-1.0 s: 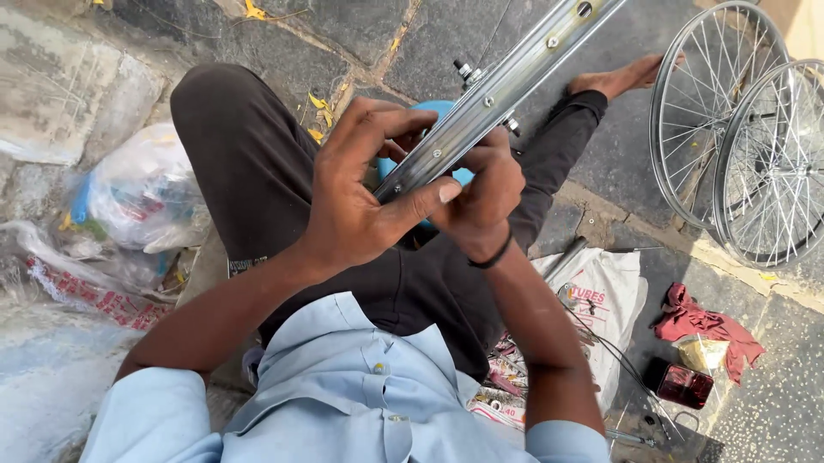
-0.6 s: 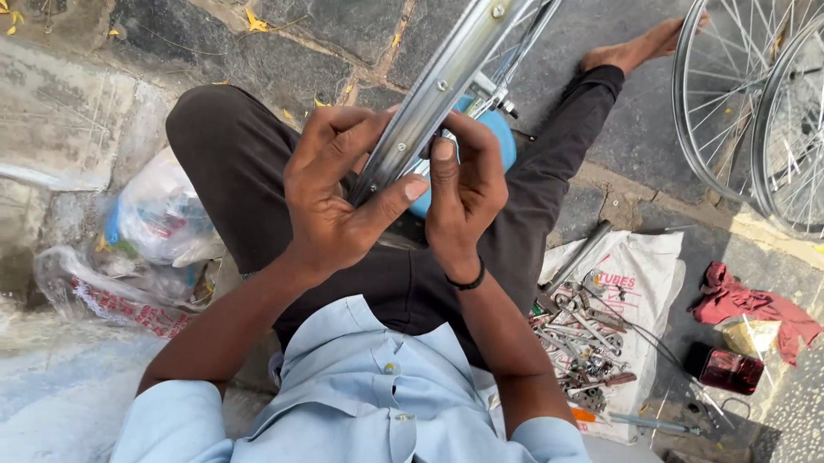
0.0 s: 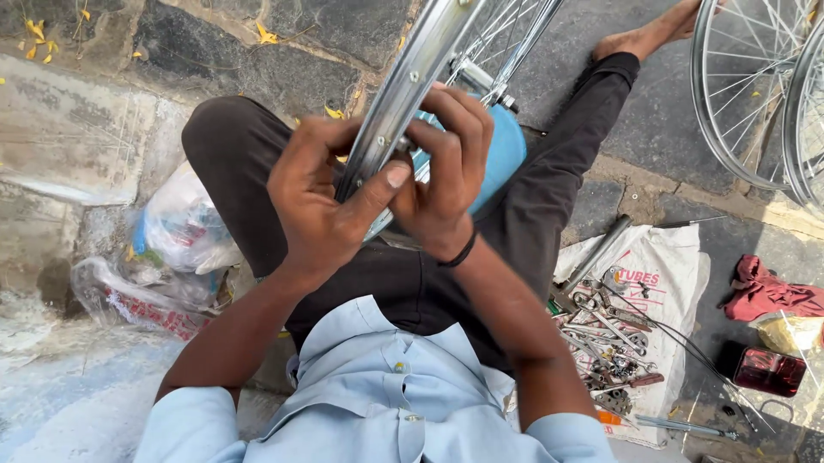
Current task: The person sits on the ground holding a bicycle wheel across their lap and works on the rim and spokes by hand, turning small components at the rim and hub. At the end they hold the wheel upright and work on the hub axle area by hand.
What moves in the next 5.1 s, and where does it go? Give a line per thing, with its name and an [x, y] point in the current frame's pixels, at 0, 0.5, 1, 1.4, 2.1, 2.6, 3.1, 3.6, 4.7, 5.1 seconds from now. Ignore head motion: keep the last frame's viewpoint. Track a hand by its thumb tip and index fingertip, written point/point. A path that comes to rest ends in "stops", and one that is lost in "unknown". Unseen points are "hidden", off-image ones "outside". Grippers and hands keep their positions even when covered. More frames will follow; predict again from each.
silver spoked bicycle wheel: [458, 73] [459, 70] [462, 74] [453, 85] [427, 90] [427, 85] [452, 97] [446, 95] [446, 98] [461, 104]
left hand: [401, 177]/[379, 138] [435, 122]/[405, 84] [405, 178]/[377, 123] [400, 168]/[364, 111] [406, 159]/[370, 100] [397, 169]/[371, 130] [420, 186]/[401, 133] [405, 172]/[375, 109] [408, 181]/[376, 129] [438, 166]/[408, 89]
right hand: [380, 144]/[401, 127] [411, 159]/[428, 129] [420, 142]/[426, 99] [387, 137]/[401, 100] [367, 158]/[408, 134] [397, 141]/[399, 104] [426, 163]/[446, 111] [389, 150]/[415, 115] [392, 145]/[405, 111] [435, 162]/[470, 132]

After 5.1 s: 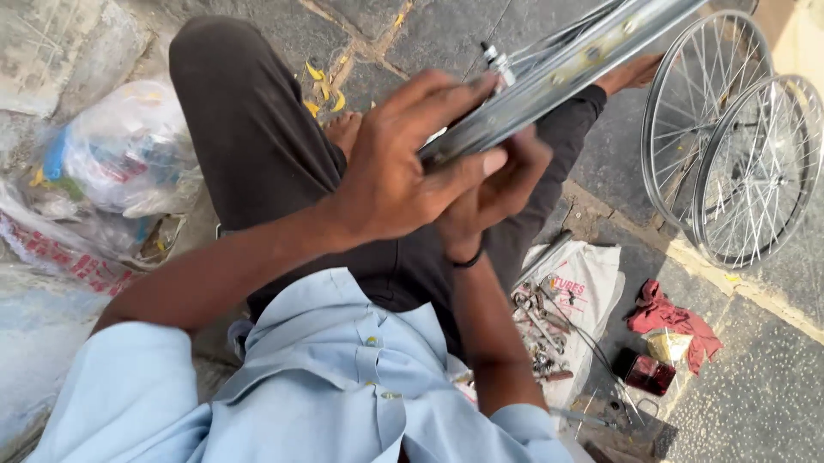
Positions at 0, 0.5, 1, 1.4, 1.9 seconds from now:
silver spoked bicycle wheel: [525, 93] [572, 70] [541, 87] [540, 73] [538, 62]
left hand: [491, 150]/[489, 63] [589, 125]/[600, 30] [508, 121]/[523, 47] [546, 85]/[498, 55] [521, 23]/[499, 50]
right hand: [475, 145]/[512, 122] [579, 88]/[594, 60] [627, 82]/[612, 80] [631, 70]/[618, 56] [636, 58]/[622, 47]

